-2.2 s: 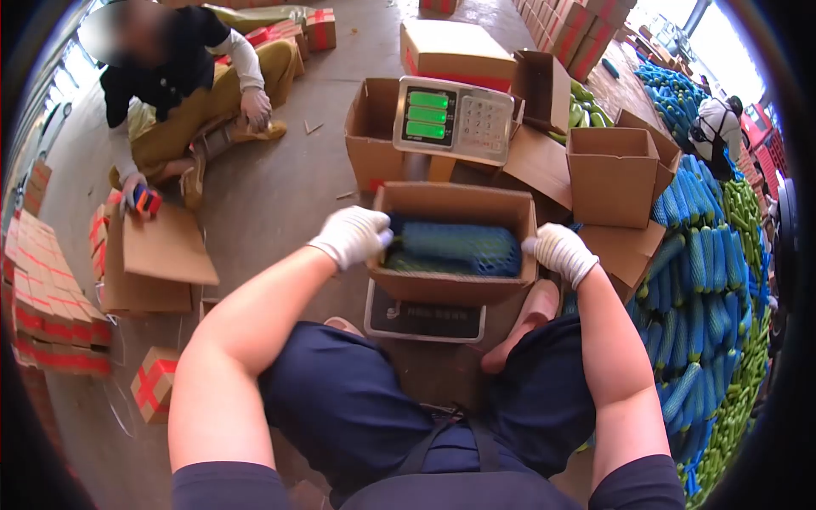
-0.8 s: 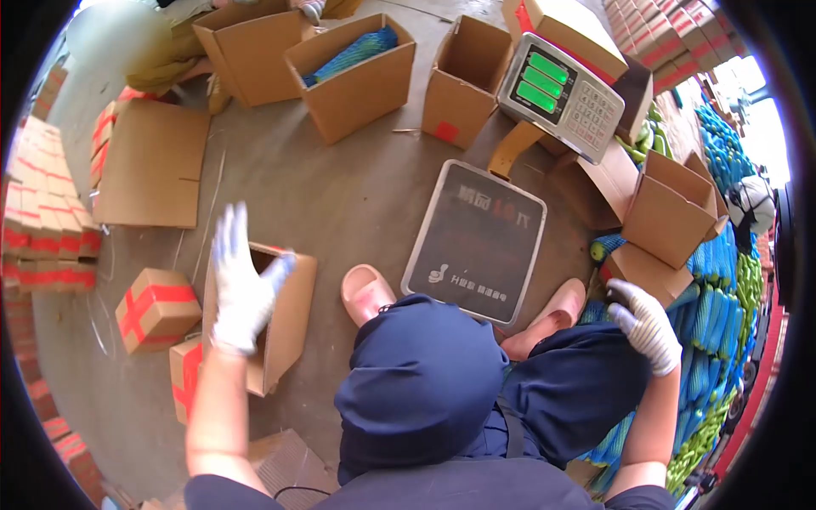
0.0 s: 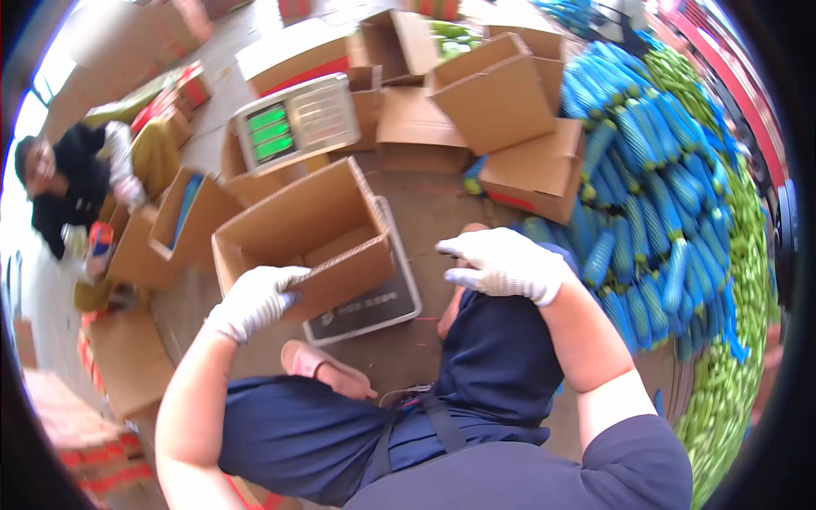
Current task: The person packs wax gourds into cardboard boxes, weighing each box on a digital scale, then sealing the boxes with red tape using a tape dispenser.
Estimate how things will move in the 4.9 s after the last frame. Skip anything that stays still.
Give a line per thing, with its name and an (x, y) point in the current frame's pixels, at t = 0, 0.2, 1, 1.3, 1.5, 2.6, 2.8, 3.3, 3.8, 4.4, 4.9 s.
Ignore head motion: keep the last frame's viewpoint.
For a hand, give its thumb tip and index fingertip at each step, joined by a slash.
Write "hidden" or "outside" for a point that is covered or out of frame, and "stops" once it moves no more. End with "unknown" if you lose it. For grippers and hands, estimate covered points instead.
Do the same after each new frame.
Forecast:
open cardboard box: (306, 242) (339, 245) (336, 258) stops
wax gourd in blue net: hidden hidden (544, 255) (538, 251) (538, 252) (523, 257) (566, 211) (379, 220) (548, 263) (547, 251) (547, 251)
left hand: (294, 300)/(307, 277) (328, 304)/(343, 283) (317, 297)/(319, 260) (327, 294)/(333, 258) (331, 291)/(337, 254) (292, 280)/(293, 247) (278, 256)/(271, 214) (268, 265)/(254, 229) (243, 244)/(239, 219) (235, 243)/(231, 217) (236, 254)/(232, 227)
right hand: (453, 278)/(447, 247) (474, 275)/(468, 246) (543, 288)/(564, 271) (539, 289)/(562, 265) (538, 287)/(557, 270) (540, 265)/(529, 266) (603, 246)/(575, 223) (438, 222)/(408, 168) (556, 276)/(554, 271) (549, 273)/(568, 259) (608, 264)/(604, 264)

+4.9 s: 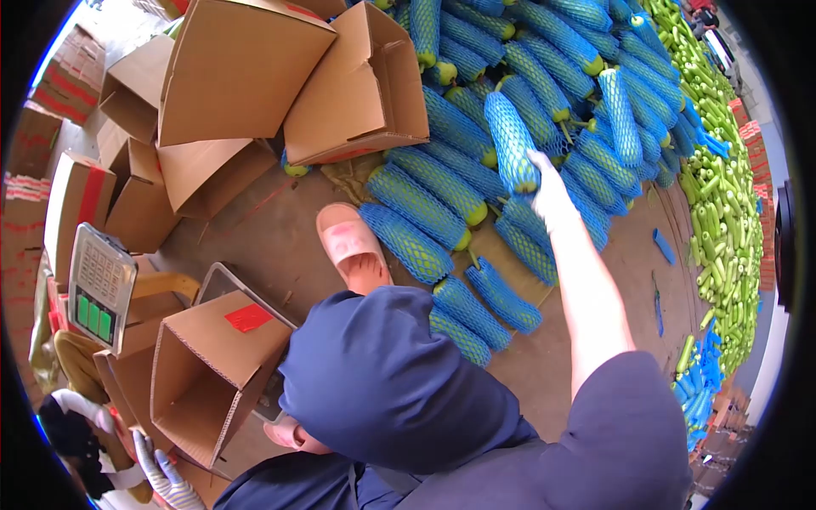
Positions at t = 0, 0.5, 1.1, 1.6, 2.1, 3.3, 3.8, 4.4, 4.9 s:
wax gourd in blue net: (513, 143) (451, 193) (447, 212) stops
wax gourd in blue net: (525, 250) (525, 250) (525, 250) (525, 250) (532, 247) (644, 292) (132, 448) (187, 430) (220, 410)
wax gourd in blue net: (529, 223) (529, 223) (529, 223) (537, 222) (515, 275) stops
left hand: (154, 451)/(136, 432) (149, 447)/(130, 424) (153, 443)/(134, 421) (158, 449)/(135, 428) (152, 447)/(131, 425) (157, 419)/(126, 399) (178, 422)/(150, 402) (181, 419)/(171, 406) (181, 424)/(174, 410)
right hand: (519, 159)/(515, 156) (460, 240)/(472, 198) (476, 314)/(480, 294) (542, 256)/(560, 221) (524, 277)/(538, 249) unknown

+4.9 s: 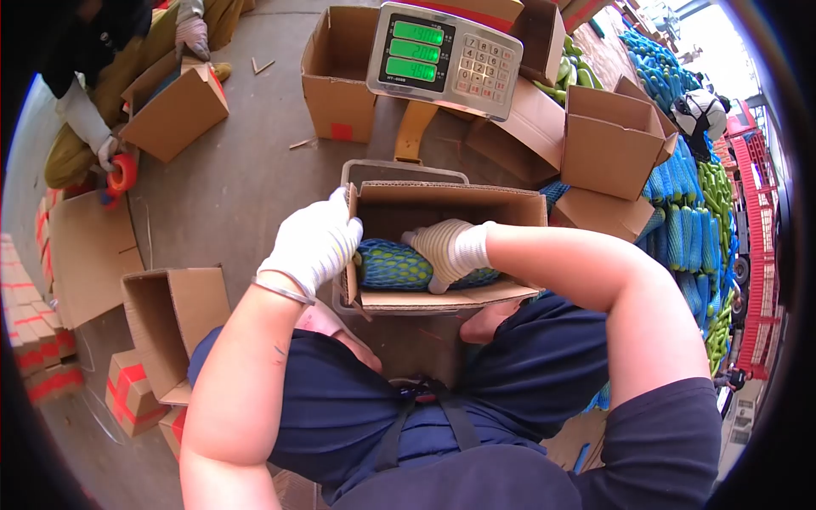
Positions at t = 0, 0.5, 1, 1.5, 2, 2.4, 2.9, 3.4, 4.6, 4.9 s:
wax gourd in blue net: (414, 264) (395, 261) (415, 256) (515, 273) stops
wax gourd in blue net: (591, 380) (591, 380) (591, 380) (591, 380) (591, 380) (591, 380) (564, 378) (567, 383) (500, 234) (460, 226)
left hand: (352, 219)/(344, 196) (361, 212)/(348, 192) (364, 211)/(350, 205) (369, 194)/(346, 151) (387, 161)/(391, 110) (470, 207)/(486, 154) (487, 220)/(500, 165) (417, 203)/(418, 150) (467, 267)/(488, 205) (428, 239)/(434, 205)
right hand: (437, 290)/(409, 243) (422, 279)/(408, 248) (472, 255)/(464, 242) (636, 258)/(634, 243) (565, 390)/(573, 387) (564, 380)/(576, 376) (556, 388)/(571, 384) (562, 385)/(560, 387) (673, 259)/(646, 215) (664, 269)/(643, 226)

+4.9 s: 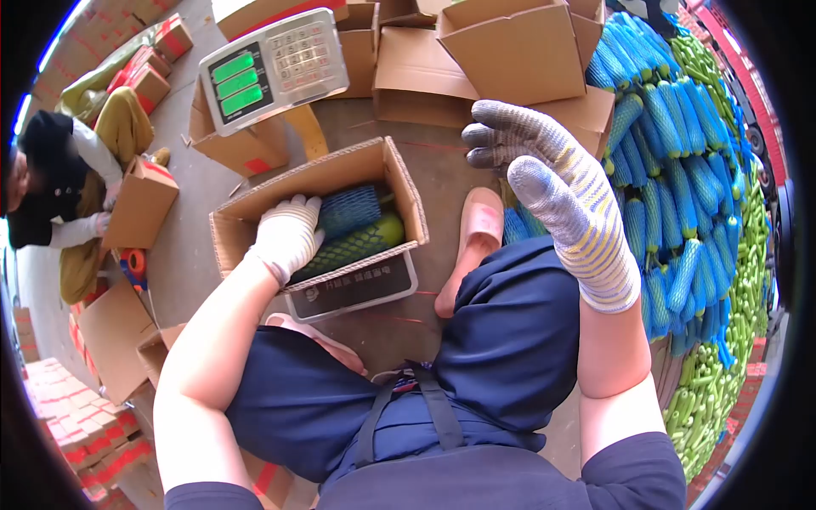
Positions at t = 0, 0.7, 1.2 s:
left hand: (319, 236)/(316, 203) (338, 206)/(330, 200) (323, 199)/(325, 204)
right hand: (513, 163)/(482, 114) (587, 327)/(593, 318) (517, 337)/(529, 326)

